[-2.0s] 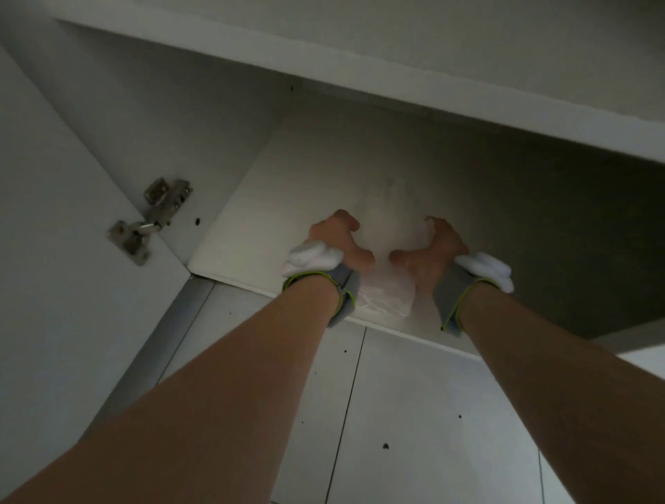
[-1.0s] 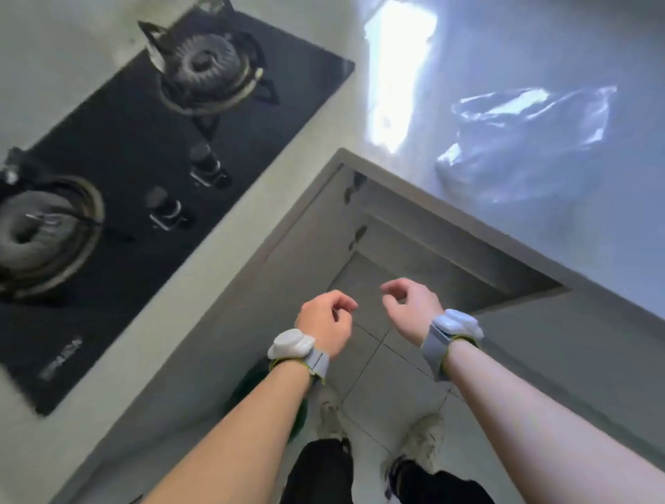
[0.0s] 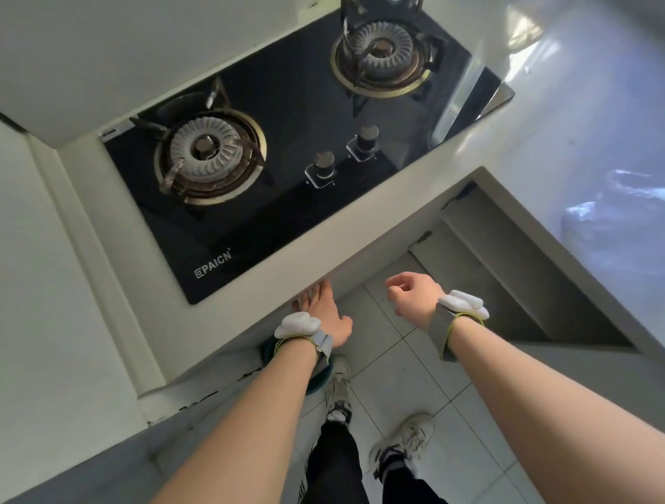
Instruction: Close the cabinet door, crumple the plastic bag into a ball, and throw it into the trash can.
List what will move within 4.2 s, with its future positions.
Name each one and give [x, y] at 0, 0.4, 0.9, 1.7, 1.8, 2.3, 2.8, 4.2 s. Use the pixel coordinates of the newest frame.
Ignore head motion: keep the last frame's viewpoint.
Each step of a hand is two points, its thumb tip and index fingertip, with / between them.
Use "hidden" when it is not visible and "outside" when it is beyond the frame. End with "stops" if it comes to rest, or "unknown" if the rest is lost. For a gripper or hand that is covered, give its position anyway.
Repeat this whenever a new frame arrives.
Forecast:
white cabinet door: [353, 279] [367, 267] [455, 285] [548, 280] [564, 286] hidden hidden hidden
clear plastic bag: [618, 220] [618, 220] [618, 220] [618, 220] [618, 220] [618, 220] [618, 220] outside
left hand: [343, 317]/[320, 276] [354, 333]/[329, 279] [447, 284]/[443, 276] [548, 304]/[513, 283] [552, 300]/[520, 279] [565, 322]/[554, 294] [661, 279]/outside outside
right hand: [397, 289]/[384, 285] [406, 286]/[391, 282] [456, 356]/[453, 321] [594, 347]/[557, 379] [615, 344]/[574, 376] [603, 362]/[599, 363] outside outside

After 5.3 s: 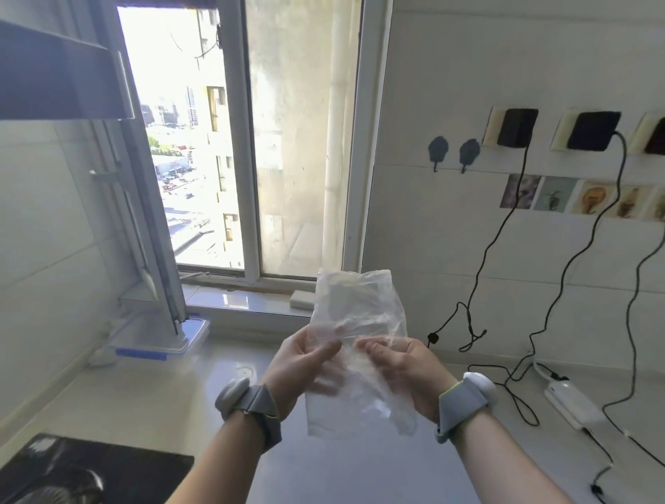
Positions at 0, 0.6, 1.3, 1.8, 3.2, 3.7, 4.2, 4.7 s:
clear plastic bag: [356, 351] [359, 373] [348, 332] [352, 339] [334, 347] [318, 348] [221, 414] outside
left hand: [339, 340]/[341, 335] [312, 323]/[320, 333] [329, 329]/[325, 326] [320, 339]/[332, 337] [311, 329]/[315, 339] [306, 352]/[303, 331] [206, 411]/[213, 408] outside
right hand: [365, 347]/[356, 351] [386, 356]/[395, 345] [351, 330]/[343, 326] [362, 331]/[361, 332] [370, 347]/[344, 347] [324, 349]/[320, 337] [227, 401]/[214, 400] outside

